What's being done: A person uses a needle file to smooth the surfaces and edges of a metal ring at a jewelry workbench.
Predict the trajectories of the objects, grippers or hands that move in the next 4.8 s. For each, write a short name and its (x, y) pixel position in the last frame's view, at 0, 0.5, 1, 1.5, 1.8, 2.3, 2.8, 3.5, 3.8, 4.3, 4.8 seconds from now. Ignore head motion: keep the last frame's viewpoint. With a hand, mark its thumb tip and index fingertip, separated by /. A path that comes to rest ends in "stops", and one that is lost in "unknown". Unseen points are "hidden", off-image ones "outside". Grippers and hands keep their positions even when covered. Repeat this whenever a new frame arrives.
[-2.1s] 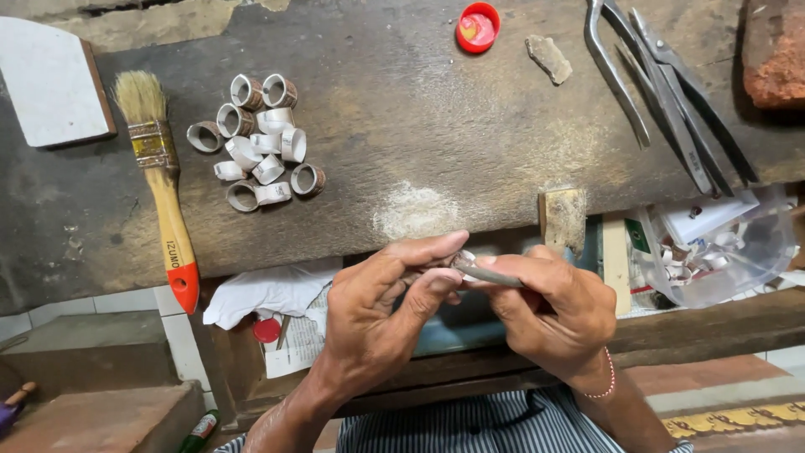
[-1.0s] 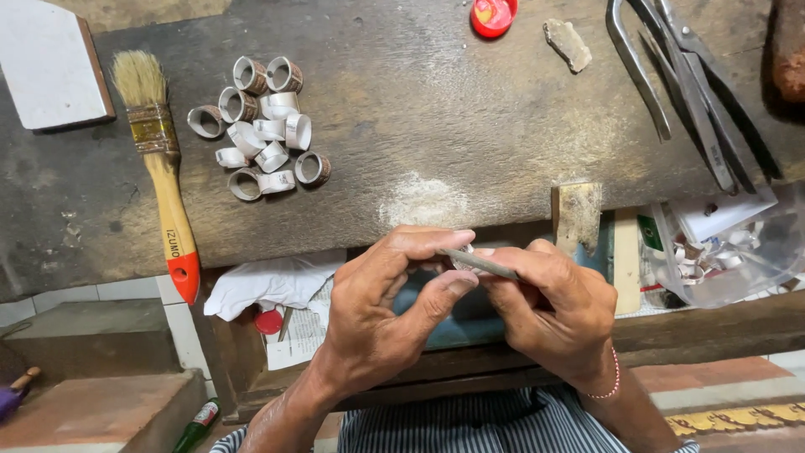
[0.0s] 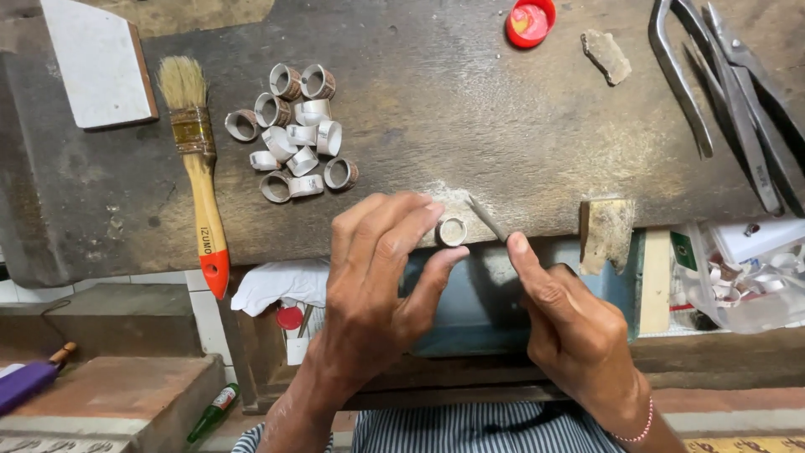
needle file with red handle: (498, 232) (497, 230) (496, 245) (476, 245) (471, 227) (466, 214) (461, 210) (493, 252) (478, 218) (474, 213) (470, 212)
left hand: (460, 245)/(436, 213) (463, 243)/(444, 225) (464, 236)/(448, 226) (451, 240)/(447, 237) (454, 238)/(447, 235) (456, 241)/(447, 239) (460, 238)/(451, 236) (466, 242)/(448, 236) (466, 240)/(448, 236) (463, 239)/(446, 241) (464, 239)/(448, 234)
right hand: (539, 280)/(520, 246) (541, 278)/(520, 247) (539, 293)/(518, 258) (538, 286)/(500, 258) (530, 282)/(504, 245) (524, 270)/(495, 233) (525, 263)/(491, 227) (556, 299)/(523, 267) (536, 266)/(506, 230) (534, 263)/(502, 226) (531, 259)/(497, 223)

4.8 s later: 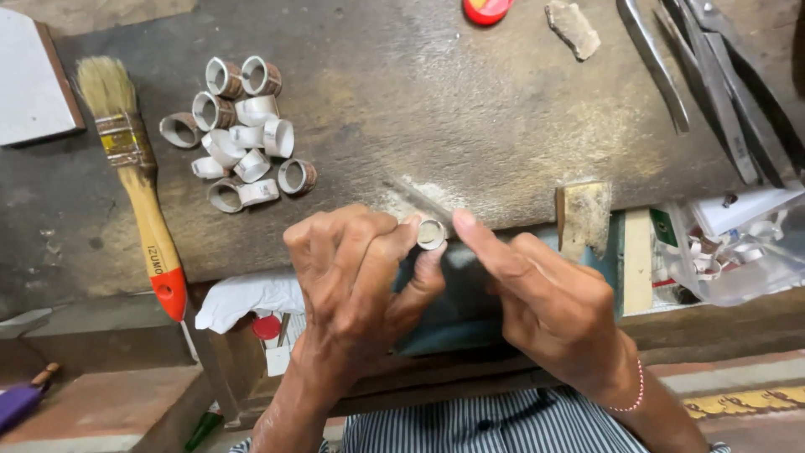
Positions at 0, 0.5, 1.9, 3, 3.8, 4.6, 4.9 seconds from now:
needle file with red handle: (436, 210) (439, 212) (458, 252) (436, 235) (473, 230) (447, 236) (451, 233)
right hand: (505, 256)/(466, 221) (501, 260)/(467, 223) (517, 294)/(487, 265) (496, 273)/(466, 245) (518, 285)/(500, 244) (498, 281)/(476, 247) (514, 284)/(483, 248)

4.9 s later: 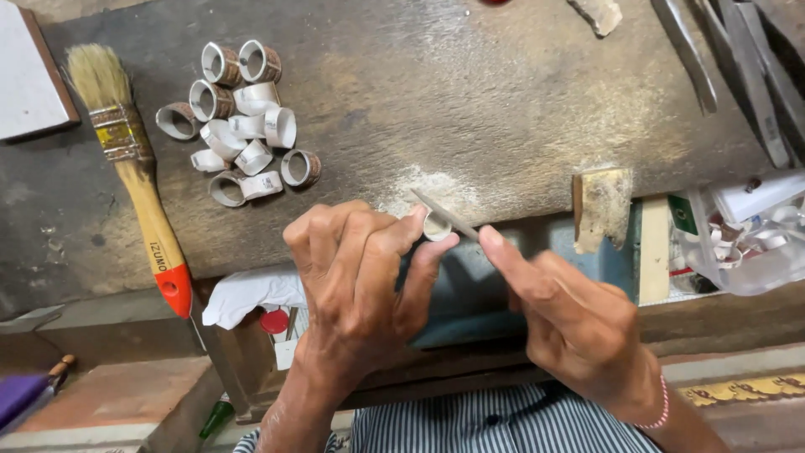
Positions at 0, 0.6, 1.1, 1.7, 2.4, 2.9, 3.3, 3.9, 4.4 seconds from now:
silver metal ring: (436, 226) (434, 224) (434, 224) (432, 225) (433, 227) (433, 229) (432, 230) (490, 284) (511, 284)
needle file with red handle: (459, 224) (465, 238) (450, 225) (424, 196) (471, 241) (460, 233) (463, 237) (494, 251) (521, 273)
left hand: (444, 233)/(420, 229) (438, 237)/(420, 230) (436, 241)/(417, 231) (437, 239)/(414, 227) (445, 237)/(416, 227) (443, 235)/(418, 226) (442, 237)/(416, 227) (502, 310)/(486, 281) (509, 312)/(500, 286)
right hand: (525, 276)/(493, 239) (520, 281)/(494, 252) (511, 268)/(480, 238) (492, 247)/(458, 210) (542, 281)/(504, 252) (516, 278)/(489, 244) (527, 287)/(498, 254) (511, 283)/(506, 264) (531, 303)/(517, 282)

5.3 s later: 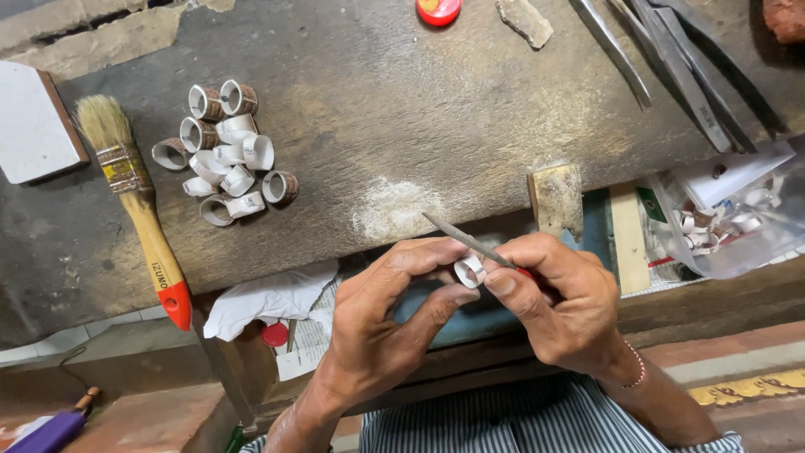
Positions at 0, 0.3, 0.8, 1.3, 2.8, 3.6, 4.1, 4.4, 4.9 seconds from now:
silver metal ring: (470, 271) (469, 270) (464, 268) (462, 265) (438, 259) (401, 234) (408, 232) (408, 231) (402, 234)
needle file with red handle: (483, 249) (483, 250) (478, 255) (476, 243) (481, 232) (450, 206) (445, 208) (447, 212) (444, 236)
left hand: (468, 296)/(453, 258) (468, 297)/(459, 262) (463, 299)/(446, 258) (462, 289)/(449, 249) (444, 287)/(432, 239) (426, 241)/(393, 219) (421, 241)/(394, 226) (423, 248)/(393, 225) (420, 241)/(384, 221)
right hand: (495, 274)/(491, 269) (498, 275)/(491, 267) (492, 278)/(486, 263) (491, 276)/(492, 250) (498, 265)/(488, 231) (480, 257)/(474, 215) (480, 260)/(466, 214) (501, 250)/(462, 221) (495, 275)/(465, 245)

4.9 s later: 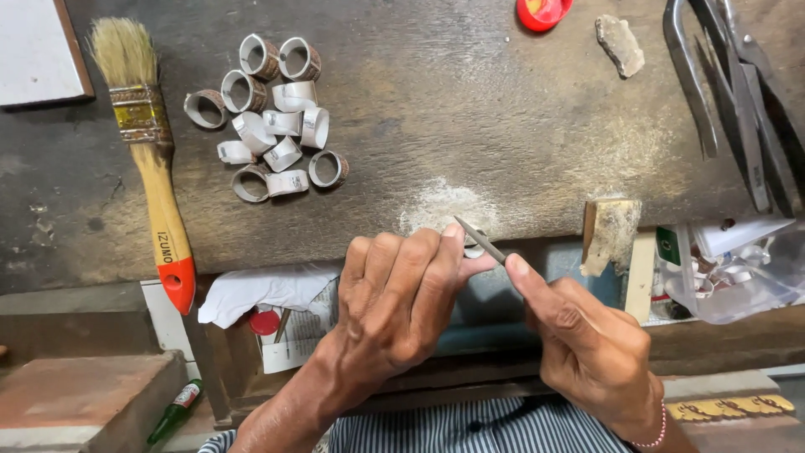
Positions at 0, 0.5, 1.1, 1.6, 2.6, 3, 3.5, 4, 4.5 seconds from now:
needle file with red handle: (492, 250) (489, 250) (499, 253) (505, 226) (480, 230) (495, 250) (496, 251) (492, 243) (485, 238)
left hand: (491, 257)/(455, 230) (483, 249)/(459, 238) (493, 257)/(465, 237) (493, 257)/(468, 238) (477, 243)/(466, 260) (497, 253)/(470, 237) (499, 253)/(470, 243) (499, 251)/(476, 246) (492, 254)/(473, 249)
right hand: (538, 298)/(519, 265) (539, 297)/(514, 263) (550, 298)/(526, 267) (557, 276)/(538, 238) (553, 276)/(506, 243) (554, 293)/(524, 264) (558, 293)/(525, 265) (554, 287)/(520, 258) (566, 288)/(514, 251)

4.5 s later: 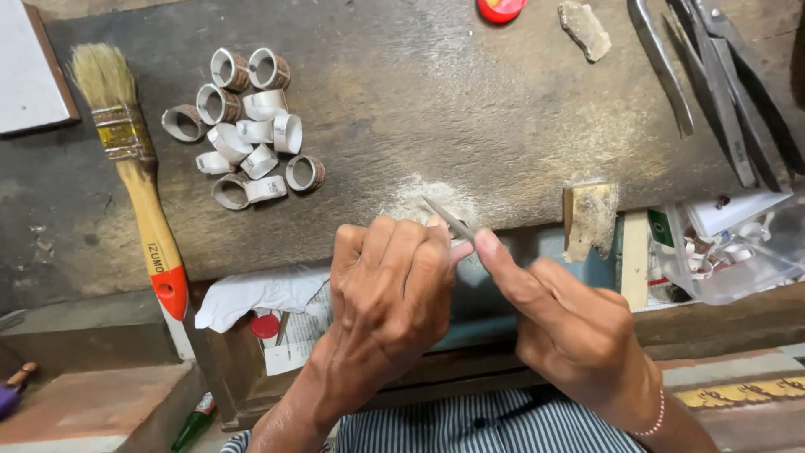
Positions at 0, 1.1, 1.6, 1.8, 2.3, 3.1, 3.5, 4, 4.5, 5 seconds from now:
silver metal ring: (455, 235) (463, 233) (463, 232) (460, 233) (462, 229) (471, 231) (475, 235) (470, 237) (467, 232) (463, 232)
needle file with red handle: (462, 229) (449, 199) (453, 200) (482, 242) (479, 235) (513, 232) (505, 236) (488, 247) (485, 243) (481, 238)
left hand: (459, 243)/(444, 240) (473, 247)/(449, 238) (470, 243)/(451, 238) (476, 243)/(450, 231) (477, 240)/(450, 231) (487, 242)/(456, 228) (486, 243)/(461, 223) (486, 250)/(455, 229) (484, 241)/(453, 230) (480, 244)/(452, 228)
right hand: (545, 274)/(488, 241) (513, 252)/(475, 211) (518, 251)/(483, 214) (550, 287)/(510, 259) (535, 282)/(507, 252) (564, 293)/(547, 251) (561, 294)/(541, 256) (556, 297)/(527, 264) (555, 295)/(523, 261) (550, 285)/(516, 255)

